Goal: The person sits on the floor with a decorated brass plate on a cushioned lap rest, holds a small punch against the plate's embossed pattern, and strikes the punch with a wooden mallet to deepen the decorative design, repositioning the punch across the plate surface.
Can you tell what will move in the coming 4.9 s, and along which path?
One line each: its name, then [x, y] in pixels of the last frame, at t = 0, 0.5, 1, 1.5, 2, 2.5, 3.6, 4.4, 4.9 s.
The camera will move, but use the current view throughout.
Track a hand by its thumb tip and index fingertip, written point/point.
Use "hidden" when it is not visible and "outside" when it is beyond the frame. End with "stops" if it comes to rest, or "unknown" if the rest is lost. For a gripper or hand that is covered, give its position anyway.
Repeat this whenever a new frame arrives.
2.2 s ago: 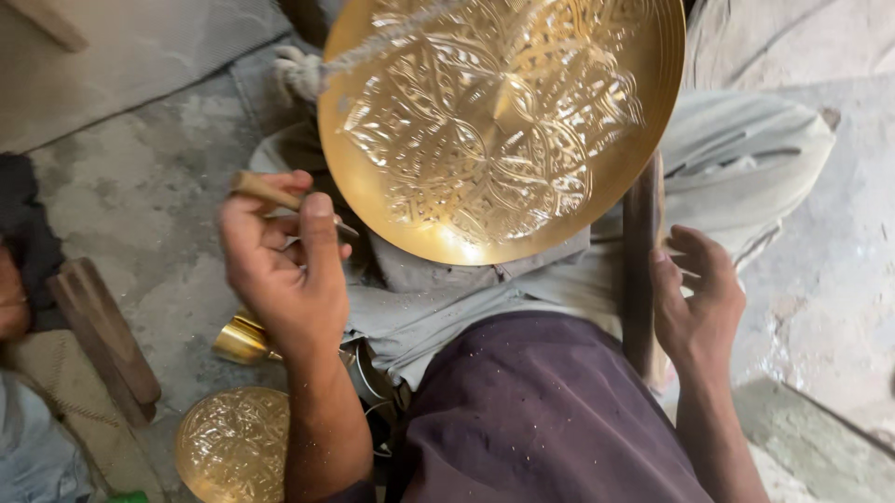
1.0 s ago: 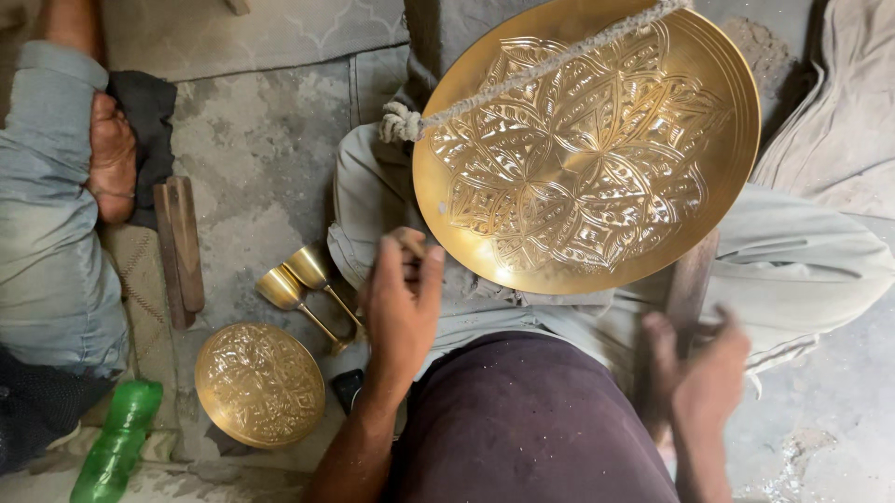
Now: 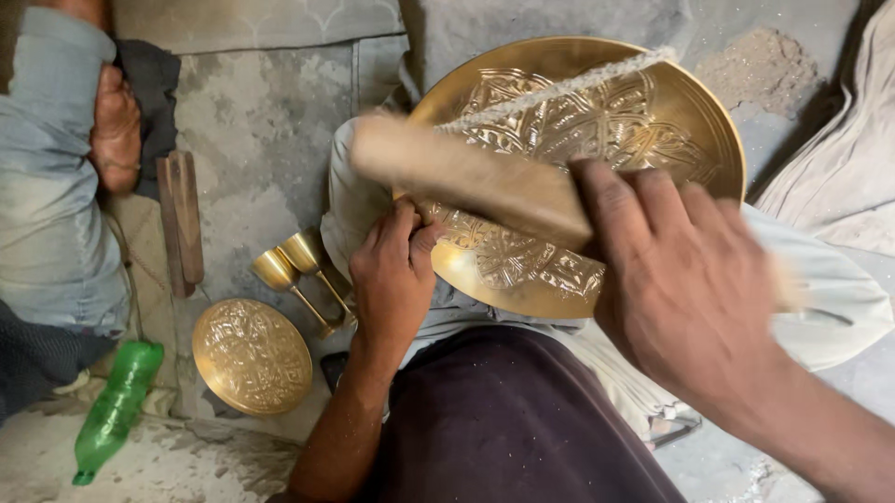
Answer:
small wooden-handled punch: [417, 212] [424, 214] [426, 218] [427, 220] [427, 222] [433, 240] [431, 254] [408, 241] [392, 232]
wooden mallet stick: [559, 205] [571, 152] [574, 152] [569, 158] [566, 160] [571, 198] [556, 185] [586, 258] [721, 215]
left hand: [442, 219]/[426, 211] [440, 224]/[422, 214] [444, 229]/[424, 213] [446, 229]/[424, 223] [448, 232]/[423, 218] [449, 240]/[427, 235] [453, 259]/[432, 254] [467, 279]/[442, 272] [407, 233]/[392, 227]
right hand: [617, 217]/[596, 149] [641, 208]/[631, 151] [614, 212]/[601, 122] [611, 208]/[580, 167] [619, 201]/[571, 148] [605, 206]/[556, 159] [614, 219]/[556, 185] [603, 238]/[573, 203] [708, 325]/[751, 280]

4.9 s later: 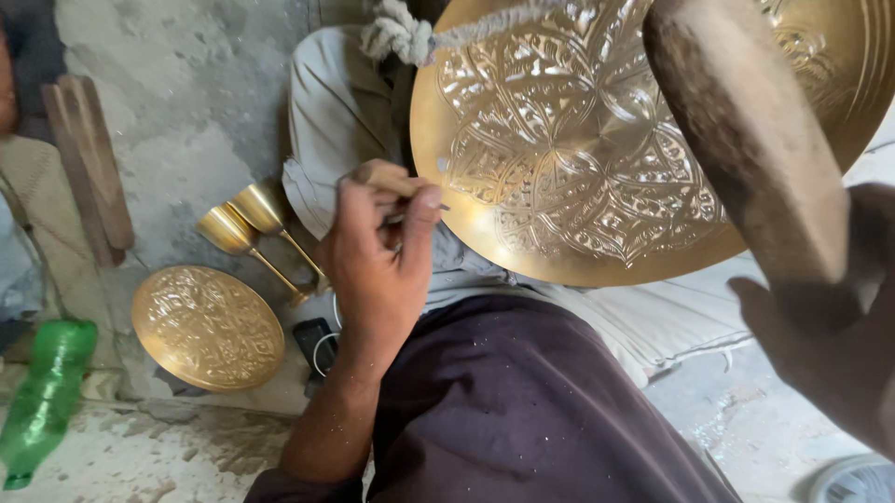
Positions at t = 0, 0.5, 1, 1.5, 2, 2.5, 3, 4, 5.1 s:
small wooden-handled punch: [406, 186] [456, 144] [457, 159] [453, 178] [448, 181] hidden hidden hidden hidden
wooden mallet stick: [762, 161] [766, 118] [653, 133] [621, 123] [613, 129] [620, 154] [610, 153] [572, 156] [636, 224]
left hand: [427, 187]/[405, 180] [475, 169]/[451, 127] [474, 176]/[450, 154] [475, 186]/[450, 166] [474, 191]/[447, 179] [477, 201]/[451, 195] [479, 204]/[455, 195] [485, 224]/[459, 218] [476, 224]/[454, 219]
right hand: [758, 286]/[808, 236] [689, 222]/[799, 120] [740, 156]/[709, 95] [710, 169]/[701, 92] [751, 159]/[721, 82] [726, 138]/[681, 89] [751, 166]/[689, 99] [704, 140]/[637, 60] [728, 234]/[699, 164]

